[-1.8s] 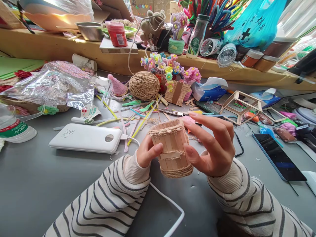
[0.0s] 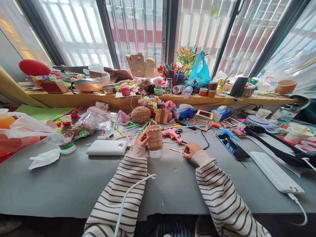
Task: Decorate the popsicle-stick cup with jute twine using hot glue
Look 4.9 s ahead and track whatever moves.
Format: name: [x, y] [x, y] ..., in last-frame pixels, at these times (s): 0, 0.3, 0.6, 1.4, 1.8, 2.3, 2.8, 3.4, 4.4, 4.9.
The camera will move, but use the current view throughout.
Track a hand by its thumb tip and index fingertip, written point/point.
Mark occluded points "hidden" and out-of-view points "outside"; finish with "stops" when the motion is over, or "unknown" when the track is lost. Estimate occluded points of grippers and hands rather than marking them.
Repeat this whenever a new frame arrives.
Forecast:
popsicle-stick cup: [155, 138] [157, 140] [157, 141] [159, 142] [162, 139] [163, 140] [163, 139] [164, 139] stops
small silver scissors: [179, 151] [190, 151] stops
left hand: [152, 134]/[152, 131] [153, 135]/[154, 133] [153, 135]/[155, 132] [154, 138]/[157, 135] [149, 133]/[148, 133] [133, 135]/[131, 132] [133, 136]/[132, 133] [136, 132]/[135, 128] [138, 132]/[138, 131] [137, 130]/[137, 132]
right hand: [182, 150]/[182, 147] [195, 151]/[196, 151] [180, 145]/[181, 144] [160, 148]/[162, 141] [164, 144]/[165, 139] [165, 145]/[166, 140] [165, 145]/[165, 139] stops

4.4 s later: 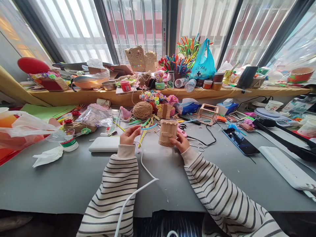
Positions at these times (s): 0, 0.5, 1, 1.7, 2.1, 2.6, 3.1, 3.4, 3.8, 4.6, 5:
popsicle-stick cup: [168, 133] [168, 133] [167, 134] [167, 134] [162, 132] [150, 125] [144, 125] [158, 131] [164, 134] [162, 134] [165, 138]
thin blue strip: [147, 128] [148, 127] [164, 132] hidden hidden hidden hidden hidden hidden hidden hidden
left hand: [140, 128]/[140, 127] [139, 126]/[139, 128] [155, 132]/[153, 133] [153, 132]/[149, 127] [158, 137]/[161, 132] [140, 126]/[151, 125] [135, 125]/[147, 123] [146, 127]/[156, 126] [153, 129]/[166, 132] [158, 134]/[165, 131] [158, 135]/[167, 134]
right hand: [169, 138]/[170, 132] [169, 138]/[169, 133] [169, 138]/[169, 132] [168, 140]/[170, 132] [166, 143]/[168, 132] [170, 139]/[165, 136] [170, 143]/[166, 140] [168, 140]/[166, 132] [170, 138]/[167, 130] [171, 134]/[171, 130] [179, 131]/[177, 135]

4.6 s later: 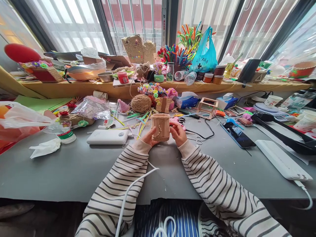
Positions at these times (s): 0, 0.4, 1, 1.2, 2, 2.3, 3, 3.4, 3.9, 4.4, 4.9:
left hand: [156, 127]/[163, 125] [156, 128]/[165, 128] [157, 131]/[166, 127] [159, 134]/[167, 128] [152, 126]/[164, 127] [158, 131]/[163, 126] [163, 138]/[160, 123] [162, 134]/[158, 124] [163, 134]/[152, 128] [149, 132]/[145, 127] [157, 143]/[149, 127]
right hand: [169, 127]/[169, 124] [177, 124]/[175, 129] [180, 124]/[176, 130] [176, 127]/[174, 129] [179, 128]/[175, 127] [175, 127]/[172, 124] [176, 125]/[174, 126] [177, 125]/[175, 126] [176, 128]/[174, 128] [182, 127]/[179, 126] [172, 139]/[170, 139]

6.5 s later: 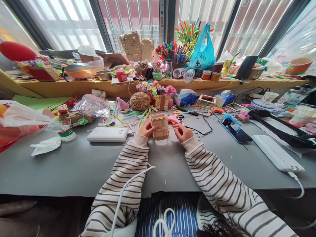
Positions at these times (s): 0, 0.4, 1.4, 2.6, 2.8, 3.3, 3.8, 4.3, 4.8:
left hand: [158, 125]/[157, 125] [158, 124]/[158, 126] [159, 127]/[158, 123] [138, 122]/[134, 117] [142, 122]/[141, 118] [138, 122]/[136, 119] [132, 122]/[130, 119] [139, 120]/[137, 117] unknown
right hand: [174, 130]/[172, 128] [171, 133]/[163, 127] [168, 133]/[163, 127] [177, 128]/[177, 125] [177, 128]/[176, 125] stops

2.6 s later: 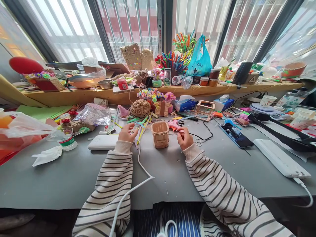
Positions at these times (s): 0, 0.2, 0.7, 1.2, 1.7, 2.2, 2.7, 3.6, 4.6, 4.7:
left hand: [139, 129]/[135, 124] [143, 129]/[142, 125] [138, 129]/[137, 126] [133, 129]/[131, 126] [140, 127]/[138, 123] unknown

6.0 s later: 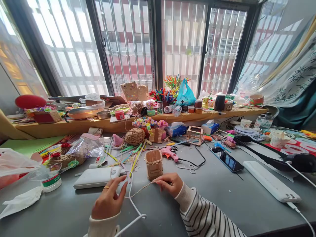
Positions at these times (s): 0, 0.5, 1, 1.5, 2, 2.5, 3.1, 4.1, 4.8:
short piece of jute twine: [142, 188] [156, 178] stops
left hand: [128, 182]/[128, 176] [155, 182]/[156, 181] [156, 182]/[158, 182] [158, 183]/[159, 184] [158, 182]/[158, 183] [156, 181]/[158, 182] stops
right hand: [157, 182]/[152, 183] [159, 177]/[156, 181] [159, 174]/[157, 179] [160, 174]/[160, 172] [159, 178]/[159, 180] [160, 179]/[159, 181] [161, 181]/[155, 173] [161, 184]/[158, 167] [160, 179]/[158, 179]

